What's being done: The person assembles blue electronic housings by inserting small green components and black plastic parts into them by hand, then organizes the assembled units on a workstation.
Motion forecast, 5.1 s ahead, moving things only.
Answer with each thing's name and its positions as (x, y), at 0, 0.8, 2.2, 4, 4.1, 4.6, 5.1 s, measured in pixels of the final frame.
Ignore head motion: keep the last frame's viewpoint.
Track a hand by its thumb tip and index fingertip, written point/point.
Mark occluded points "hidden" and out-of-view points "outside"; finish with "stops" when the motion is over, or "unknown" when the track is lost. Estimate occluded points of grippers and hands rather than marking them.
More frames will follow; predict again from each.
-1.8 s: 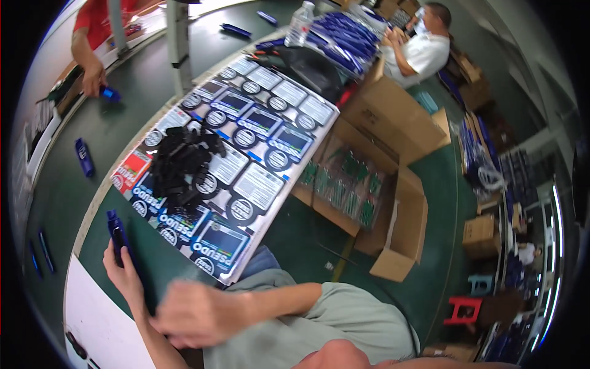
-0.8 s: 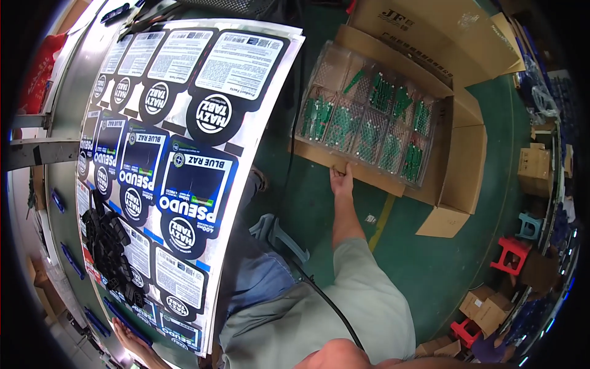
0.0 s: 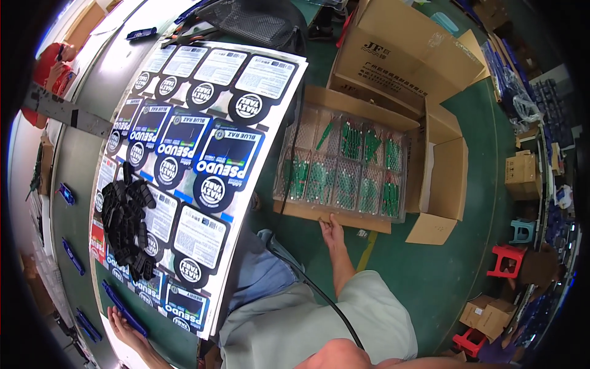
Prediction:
blue plastic housing: (73, 256) (73, 256) (73, 256) (79, 283) (80, 308) (99, 311) (126, 332)
cardboard box with clear trays of circuit boards: (343, 161) (338, 185) (341, 190) stops
bunch of green circuit boards: (351, 140) (351, 140) (345, 162) hidden (387, 142) (157, 153) (169, 84)
left hand: (112, 314)/(108, 306) (117, 313)/(112, 303) (115, 317)/(110, 309) (93, 299)/(90, 303) (87, 301)/(82, 306) (114, 318)/(98, 312) (146, 337)/(126, 332)
right hand: (332, 215)/(330, 212) (288, 204)/(297, 205) (348, 163)/(357, 163) (378, 147)/(385, 136) (379, 155)/(386, 144) (161, 180)/(149, 144) (181, 103)/(181, 77)

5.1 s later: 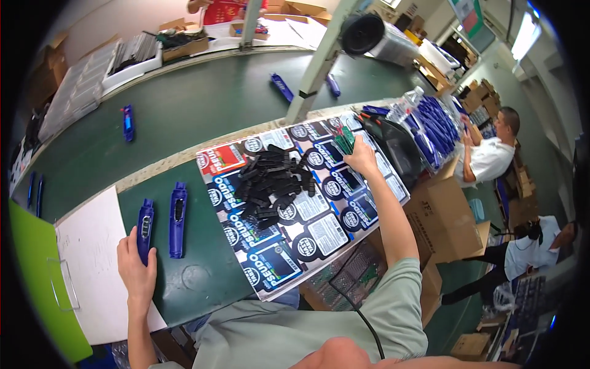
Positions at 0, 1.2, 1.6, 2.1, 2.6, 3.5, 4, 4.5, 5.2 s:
bunch of green circuit boards: (346, 140) (352, 158) stops
bunch of green circuit boards: (373, 270) (373, 270) (373, 270) (372, 268) (371, 269) (389, 256) (403, 244) (364, 143) hidden
left hand: (148, 253)/(135, 230) (213, 259)/(205, 255) (218, 259)/(210, 255) (199, 262)/(195, 254) (191, 268)/(191, 259) (210, 271)/(213, 263) (228, 275)/(229, 267) (233, 275)/(231, 264) (207, 282)/(212, 276)
right hand: (344, 157)/(353, 144) (369, 288)/(375, 292) (369, 289)/(372, 291) (362, 277)/(367, 280) (360, 277)/(367, 282) (342, 248)/(345, 257) (388, 256)/(391, 254) (373, 157)/(377, 149) (406, 259)/(410, 257)

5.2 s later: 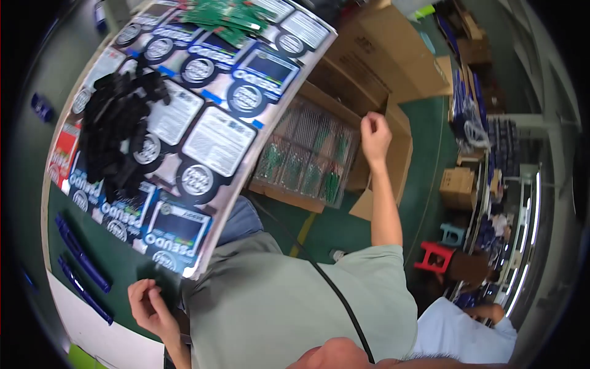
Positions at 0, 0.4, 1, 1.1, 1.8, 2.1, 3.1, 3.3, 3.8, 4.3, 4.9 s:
blue plastic housing: (85, 290) (85, 290) (85, 290) (85, 290) (85, 290) (85, 290) (66, 264) (74, 259) (80, 250) (79, 251) (86, 266)
bunch of green circuit boards: (331, 184) (329, 186) (329, 184) (341, 182) outside (224, 0) hidden hidden hidden hidden hidden
small black plastic insert: hidden hidden hidden hidden hidden hidden (93, 134) (87, 145) (70, 257) (68, 262) (83, 267)
left hand: (152, 291)/(150, 283) (144, 297)/(141, 289) (148, 293)/(146, 288) (151, 292)/(150, 287) (174, 282)/(165, 275) (136, 309)/(125, 304) (80, 270)/(62, 261) (80, 263)/(66, 247) (87, 264)/(72, 244) (88, 265)/(77, 248) (91, 276)/(83, 263)
right hand: (361, 122)/(366, 119) (322, 195)/(332, 195) (325, 189)/(333, 190) (334, 184)/(339, 185) (231, 1)/outside (224, 14)/outside (98, 131)/(90, 127) (94, 142)/(86, 141) (71, 250)/(61, 246) (70, 255)/(59, 252) (112, 181)/(102, 162)

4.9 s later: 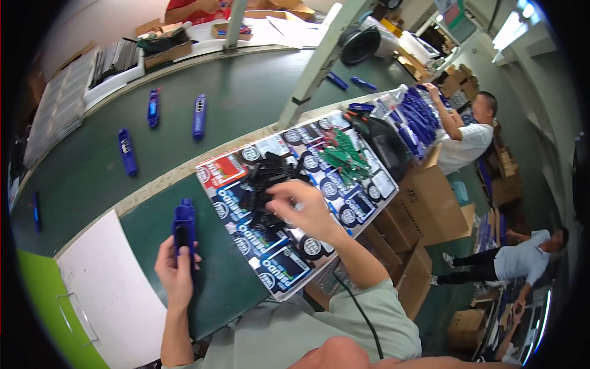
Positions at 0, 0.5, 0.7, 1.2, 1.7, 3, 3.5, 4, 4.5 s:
blue plastic housing: (183, 238) (172, 234) (172, 236) (176, 233) (174, 232) (179, 237) (180, 237) (184, 240) (182, 230)
small black plastic insert: (182, 236) (171, 226) (170, 227) (174, 224) (171, 223) (182, 223) (182, 223) hidden hidden
green circuit board with red wire: hidden hidden hidden hidden (341, 146) (179, 250) (177, 251) (176, 248) (182, 230)
left hand: (184, 247)/(182, 234) (175, 236)/(174, 226) (174, 236)/(174, 226) (176, 235)/(175, 224) (175, 234)/(175, 226) (174, 234)/(182, 216) (175, 234)/(183, 216) (178, 235)/(186, 217) (191, 236)/(185, 216)
right hand: (277, 210)/(276, 196) (321, 291)/(329, 278) (395, 274)/(420, 266) (430, 243)/(434, 238) (337, 148)/(338, 147) (188, 224)/(187, 210) (187, 228)/(185, 216) (187, 226)/(183, 213) (186, 220)/(185, 200)

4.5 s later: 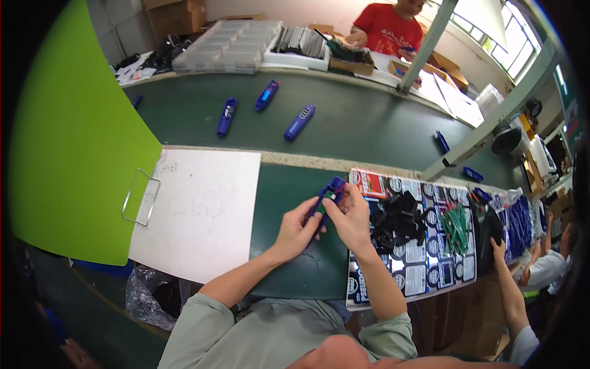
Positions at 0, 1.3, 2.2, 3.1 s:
blue plastic housing: (323, 205) (318, 119) stops
blue plastic housing: (226, 117) (213, 110) (389, 165) (361, 185)
small black plastic insert: hidden (414, 201) (485, 246) (363, 193)
green circuit board with red wire: (324, 204) (318, 119) stops
left hand: (319, 215)/(322, 197) (216, 117)/(206, 111) (381, 200)/(383, 167) (352, 197)/(357, 185)
right hand: (325, 200)/(333, 185) (411, 201)/(414, 197) (481, 246)/(482, 236) (366, 201)/(370, 192)

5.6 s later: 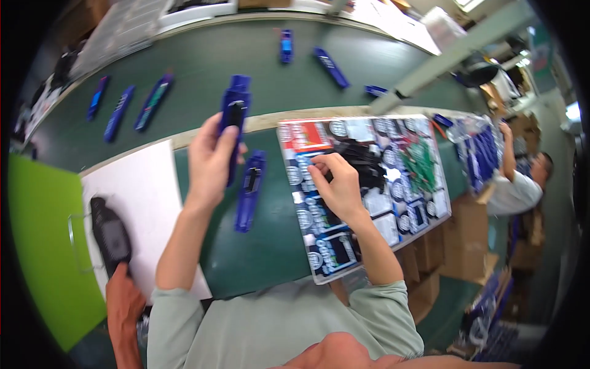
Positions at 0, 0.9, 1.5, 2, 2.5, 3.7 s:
blue plastic housing: (232, 125) (277, 150) (249, 156) (238, 154) (240, 157) (126, 89)
small black plastic insert: (235, 115) (283, 139) (283, 138) (282, 137) hidden hidden
green circuit board with red wire: hidden (430, 156) (292, 163) (274, 164) (271, 146) (127, 88)
left hand: (234, 128)/(236, 115) (269, 153)/(273, 141) (270, 142)/(284, 132) (267, 141)/(282, 131) (268, 143)/(280, 130) (127, 81)/(125, 74)
right hand: (311, 169)/(315, 163) (427, 158)/(429, 155) (307, 157)/(312, 137) (292, 154)/(295, 137) (285, 143)/(288, 123) (358, 164)/(359, 154)

